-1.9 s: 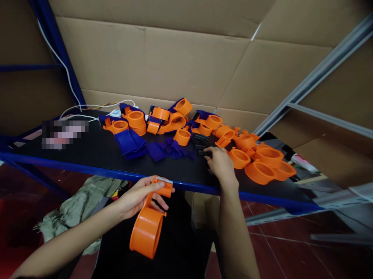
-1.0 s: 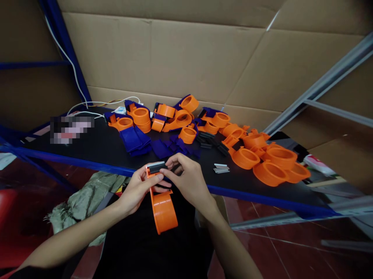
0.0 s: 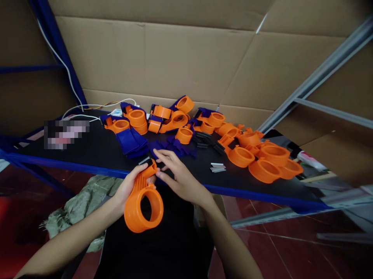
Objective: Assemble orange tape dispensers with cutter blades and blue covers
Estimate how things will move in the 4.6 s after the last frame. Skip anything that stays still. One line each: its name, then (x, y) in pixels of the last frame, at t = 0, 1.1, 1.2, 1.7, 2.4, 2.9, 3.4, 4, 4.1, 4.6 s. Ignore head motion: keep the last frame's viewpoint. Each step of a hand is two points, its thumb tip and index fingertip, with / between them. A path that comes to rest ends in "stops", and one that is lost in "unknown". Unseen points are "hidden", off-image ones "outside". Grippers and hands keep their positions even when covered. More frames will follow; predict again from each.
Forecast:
orange tape dispenser body: (144, 200) (147, 204) (148, 205) (146, 209) (146, 212) (150, 212) (153, 209) (153, 196) (151, 202) (141, 223)
black plastic insert: (148, 163) (147, 166) (148, 167) (148, 168) (146, 171) (147, 174) (150, 172) (149, 166) (150, 169) (154, 179)
small blue end cap: hidden (190, 161) (184, 159) (159, 170) (157, 172) (158, 177) (160, 174) (158, 167) (159, 171) hidden
left hand: (147, 163)/(155, 167) (154, 169)/(159, 170) (155, 170)/(159, 170) (156, 172)/(156, 173) (156, 175)/(154, 171) (156, 177)/(154, 168) (157, 181)/(158, 167) (145, 170)/(153, 158) (142, 170)/(152, 160) (151, 180)/(165, 180)
right hand: (160, 169)/(153, 151) (189, 166)/(187, 158) (183, 166)/(181, 156) (160, 178)/(155, 163) (158, 183)/(158, 170) (160, 184)/(158, 173) (161, 180)/(160, 168) (164, 187)/(159, 178) (164, 184)/(161, 175) (164, 182)/(163, 179)

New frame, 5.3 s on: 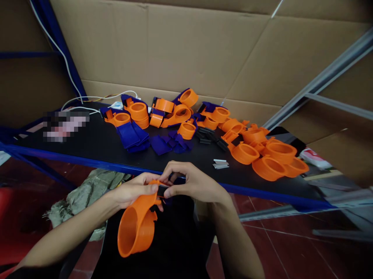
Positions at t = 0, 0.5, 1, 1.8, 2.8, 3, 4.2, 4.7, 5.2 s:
orange tape dispenser body: (139, 219) (154, 188) (149, 179) (151, 189) (150, 183) (150, 186) (144, 192) (154, 177) (156, 178)
black plastic insert: (163, 190) (148, 158) (142, 159) hidden hidden hidden hidden hidden hidden
small blue end cap: hidden hidden (148, 161) (137, 169) (132, 167) (141, 176) hidden (133, 156) (135, 157)
blue dispenser cover: (160, 145) (160, 145) (160, 145) (159, 144) (160, 151) (163, 150) (148, 156) (158, 160) (157, 160)
left hand: (158, 187)/(169, 183) (151, 162)/(150, 156) (145, 163)/(144, 155) (134, 156)/(150, 152) (127, 160)/(141, 151) (140, 169)/(150, 153) (152, 164)/(153, 161) (138, 154)/(140, 149) (138, 155)/(140, 151)
right hand: (164, 196)/(161, 184) (150, 192)/(156, 167) (149, 192)/(151, 160) (165, 159)/(159, 151) (170, 164)/(169, 138) (173, 161)/(171, 136) (156, 169)/(153, 144) (168, 171)/(158, 150) (166, 170)/(155, 152)

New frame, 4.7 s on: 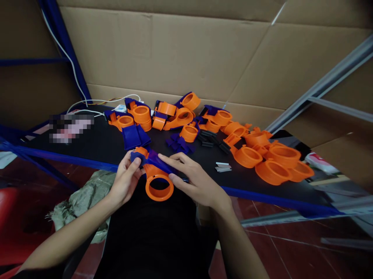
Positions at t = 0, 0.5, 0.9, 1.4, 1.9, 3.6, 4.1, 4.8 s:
orange tape dispenser body: (156, 179) (159, 180) (159, 179) (154, 182) (141, 182) hidden (108, 135) (111, 135)
small blue end cap: (136, 158) (138, 159) (139, 158) (133, 167) hidden hidden hidden hidden
blue dispenser cover: (161, 162) (160, 163) (161, 162) (157, 167) (164, 188) hidden (111, 119) (114, 118)
orange tape dispenser body: (246, 155) (246, 155) (246, 155) (246, 155) (246, 155) (246, 155) (245, 154) (177, 193)
left hand: (140, 156)/(143, 151) (141, 157)/(143, 153) (145, 160)/(143, 155) (146, 165)/(140, 155) (154, 208)/(146, 166) unknown
right hand: (170, 173)/(160, 152) (168, 172)/(158, 155) (168, 173)/(158, 155) (165, 176)/(156, 157) (162, 176)/(163, 172) (205, 140)/(203, 129) (246, 157)/(244, 143) (187, 219)/(180, 177)

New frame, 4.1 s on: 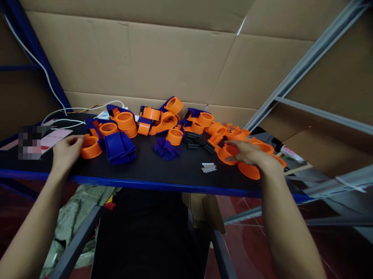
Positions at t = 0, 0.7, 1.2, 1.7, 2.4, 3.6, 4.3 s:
orange tape dispenser body: (227, 153) (157, 203) (139, 222) (139, 226) (142, 223) (142, 234) (137, 234)
serrated metal cutter blade: hidden hidden (206, 163) (204, 162) (160, 173) (153, 184) (154, 182)
left hand: (86, 137)/(84, 139) (138, 171)/(147, 158) (147, 181)/(154, 175) (151, 184)/(156, 180) (150, 183)/(155, 178) (153, 189)/(159, 189) (148, 183)/(154, 186)
right hand: (228, 156)/(225, 143) (170, 229)/(163, 184) (214, 167)/(207, 164) (207, 162)/(207, 160) (165, 179)/(158, 169) (155, 186)/(156, 183) (220, 142)/(223, 139)

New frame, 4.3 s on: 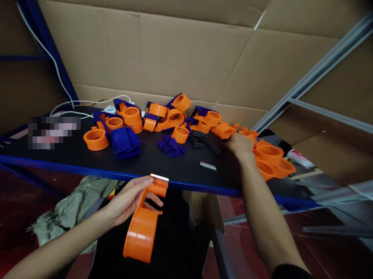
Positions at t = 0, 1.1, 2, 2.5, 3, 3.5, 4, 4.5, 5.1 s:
orange tape dispenser body: (143, 226) (157, 211) (154, 199) (150, 193) (153, 199) (145, 201) (133, 210) (134, 211) (139, 209)
serrated metal cutter blade: (160, 177) (148, 169) (148, 161) (141, 158) (146, 161) (141, 162) (141, 163) (143, 165) (138, 163)
black plastic insert: (227, 141) (149, 173) (153, 163) (155, 158) (147, 166) (140, 167) (140, 168) (143, 171) (139, 168)
small blue end cap: hidden hidden hidden hidden hidden hidden hidden (178, 149) (153, 167)
left hand: (154, 178)/(159, 181) (150, 177)/(154, 170) (148, 165)/(152, 162) (144, 165)/(147, 160) (147, 169)/(150, 162) (145, 167)/(147, 164) (141, 168)/(153, 170) (144, 169)/(154, 172) (142, 168)/(143, 168)
right hand: (227, 142)/(230, 139) (158, 173)/(157, 171) (153, 153)/(149, 146) (164, 156)/(160, 151) (155, 165)/(154, 163) (151, 171)/(145, 165) (179, 153)/(172, 145) (178, 153)/(171, 144) (153, 178)/(150, 160)

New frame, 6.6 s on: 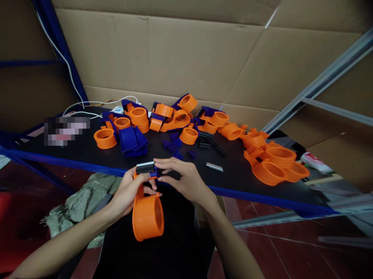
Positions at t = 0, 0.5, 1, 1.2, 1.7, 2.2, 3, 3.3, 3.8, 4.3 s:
orange tape dispenser body: (147, 210) (148, 218) (148, 218) (160, 221) (150, 190) (149, 197) (152, 199) (151, 200) (150, 194) (155, 180)
serrated metal cutter blade: (145, 164) (144, 172) (144, 168) (148, 166) (138, 164) (128, 154) hidden hidden hidden hidden
black plastic insert: (145, 169) (144, 177) (144, 174) (149, 172) (143, 168) hidden hidden hidden hidden hidden
small blue end cap: (154, 173) (155, 185) (155, 180) (161, 176) (153, 166) (118, 170) (139, 171) (143, 174) (142, 168) (133, 162)
left hand: (154, 172)/(154, 170) (153, 183)/(152, 170) (149, 182)/(153, 163) (144, 181)/(157, 161) (147, 180)/(147, 156) (115, 162)/(144, 151) (142, 169)/(150, 160) (145, 173)/(152, 163) (144, 165)/(149, 158) (135, 159)/(136, 154)
right hand: (161, 178)/(155, 165) (166, 187)/(152, 176) (162, 183)/(154, 170) (169, 181)/(162, 163) (148, 200)/(149, 197) (156, 172)/(139, 179) (163, 141)/(161, 136) (128, 132)/(136, 127) (140, 124)/(141, 122) (156, 141)/(143, 128)

